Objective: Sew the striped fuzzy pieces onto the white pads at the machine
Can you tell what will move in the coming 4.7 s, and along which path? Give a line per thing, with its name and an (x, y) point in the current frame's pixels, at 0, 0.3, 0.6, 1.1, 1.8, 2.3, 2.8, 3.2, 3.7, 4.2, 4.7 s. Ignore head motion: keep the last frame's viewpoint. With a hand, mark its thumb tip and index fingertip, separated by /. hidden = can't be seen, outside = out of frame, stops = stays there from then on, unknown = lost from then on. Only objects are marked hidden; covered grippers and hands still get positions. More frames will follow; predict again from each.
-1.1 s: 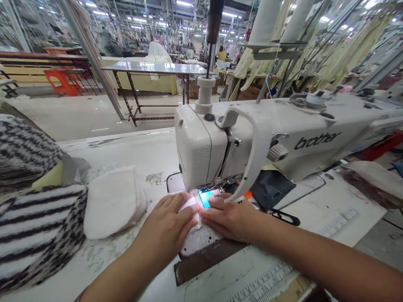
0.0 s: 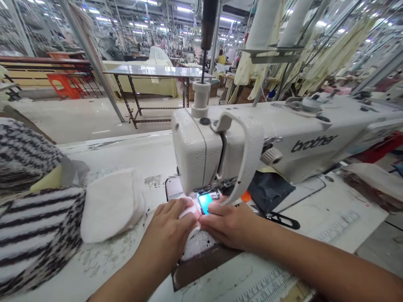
fuzzy pouch, white on one side and striped on the other: (186, 213) (188, 210) (188, 211) (188, 211) (185, 215) (185, 217) (180, 223) (183, 228) (190, 229) (196, 244) (194, 238)
left hand: (193, 220)/(198, 219) (195, 222)/(200, 216) (194, 222)/(199, 215) (191, 219)/(192, 226) (192, 222)/(193, 226) (192, 219)/(196, 220) (188, 226)/(188, 228) (191, 224)/(193, 224) (193, 224)/(198, 218) (198, 229)/(199, 226) (195, 224)/(198, 221)
right hand: (204, 223)/(205, 224) (205, 223)/(206, 224) (205, 226)/(206, 225) (207, 221)/(206, 220) (203, 217)/(198, 212) (205, 216)/(200, 214) (201, 225)/(202, 222) (205, 224)/(202, 221) (207, 222)/(202, 220) (205, 217)/(202, 215) (208, 221)/(204, 220)

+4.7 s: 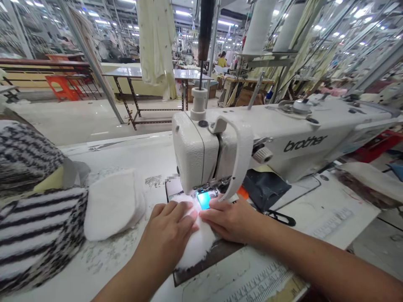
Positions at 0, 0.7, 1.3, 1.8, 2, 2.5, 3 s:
fuzzy pouch, white on one side and striped on the other: (194, 236) (183, 207) (187, 214) (183, 214) (181, 211) outside outside
left hand: (195, 223)/(198, 220) (187, 223)/(191, 226) (195, 227)/(203, 223) (172, 199)/(169, 188) (175, 196)/(165, 183) (176, 298)/(176, 271) outside
right hand: (208, 219)/(204, 219) (200, 224)/(194, 209) (208, 232)/(206, 230) (203, 225)/(202, 223) (202, 224)/(202, 221) (214, 297)/(211, 227) outside/(211, 265)

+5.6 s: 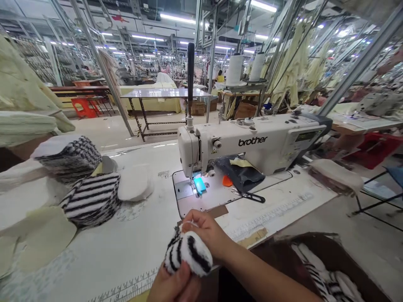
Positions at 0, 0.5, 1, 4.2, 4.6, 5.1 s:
fuzzy pouch, white on one side and striped on the other: (188, 253) (198, 248) (214, 247) hidden hidden hidden
black-and-white striped fuzzy piece: (91, 194) (91, 194) (91, 194) (176, 232) (185, 213) (183, 220)
white rounded pad: (133, 182) (133, 182) (133, 182) (194, 199) (191, 243) hidden
right hand: (181, 224)/(185, 230) (188, 214)/(181, 223) (206, 213)/(198, 208) (192, 252)/(200, 198) (202, 221)/(192, 221) (202, 227)/(197, 235)

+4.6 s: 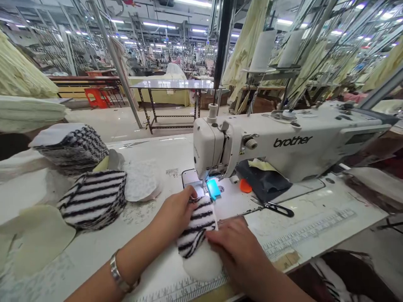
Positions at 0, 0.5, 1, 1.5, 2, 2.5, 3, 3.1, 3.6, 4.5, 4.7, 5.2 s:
black-and-white striped fuzzy piece: (197, 225) (195, 231) (198, 229) (200, 228) (205, 226) (202, 225) (205, 233) (204, 230) (203, 199) (208, 204) (206, 200) (202, 183)
left hand: (194, 203)/(196, 201) (190, 203)/(191, 204) (189, 204)/(190, 206) (187, 204)/(189, 207) (187, 204)/(188, 207) (186, 204)/(189, 207) (200, 218)/(207, 213) (202, 218)/(208, 212) (206, 201)/(212, 196) (207, 202)/(212, 201) (210, 210)/(214, 209) (205, 197)/(206, 198)
right hand: (219, 240)/(207, 239) (219, 249)/(212, 257) (223, 251)/(215, 256) (221, 254)/(214, 257) (222, 255)/(215, 257) (226, 253)/(216, 253) (220, 253)/(214, 253) (220, 249)/(214, 251) (219, 225)/(214, 225) (220, 222)/(215, 225) (221, 223)/(217, 227) (215, 211)/(210, 209)

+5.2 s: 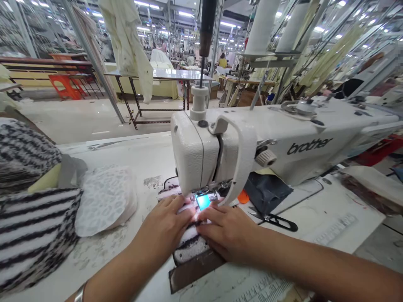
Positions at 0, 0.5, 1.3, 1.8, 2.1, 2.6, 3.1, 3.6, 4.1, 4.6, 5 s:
black-and-white striped fuzzy piece: (185, 214) (182, 206) (183, 212) (180, 223) (185, 221) (182, 218) stops
left hand: (194, 218)/(195, 217) (194, 219)/(194, 222) (188, 205)/(185, 211) (174, 236)/(178, 225) (187, 213)/(190, 218) (184, 218)/(195, 213) (172, 218)/(195, 217) (185, 221)/(194, 216) (182, 217)/(197, 219) (183, 218)/(200, 213) (187, 216)/(197, 215)
right hand: (206, 237)/(200, 233) (205, 225)/(200, 220) (197, 236)/(193, 228) (203, 239)/(207, 234) (200, 240)/(201, 235) (198, 239)/(203, 238) (200, 240)/(205, 241) (202, 234)/(203, 234) (200, 239)/(208, 244) (201, 230)/(207, 234) (205, 223)/(208, 228)

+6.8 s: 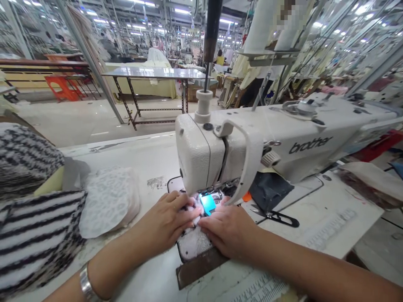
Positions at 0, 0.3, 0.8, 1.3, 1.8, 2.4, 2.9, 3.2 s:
black-and-white striped fuzzy piece: (188, 211) (187, 210) (195, 216) (185, 225) (196, 238) (196, 239) (193, 233) (194, 230)
left hand: (191, 222)/(206, 213) (192, 221)/(203, 216) (193, 221)/(199, 217) (185, 215)/(193, 211) (190, 244)/(192, 232) (205, 253)/(209, 233) (203, 253)/(205, 249) (203, 248)/(205, 247)
right hand: (207, 227)/(203, 228) (208, 225)/(207, 227) (212, 227)/(210, 227) (213, 228)/(209, 229) (228, 253)/(224, 253) (221, 255)/(220, 262) (215, 278)/(210, 242) (208, 258)/(212, 259)

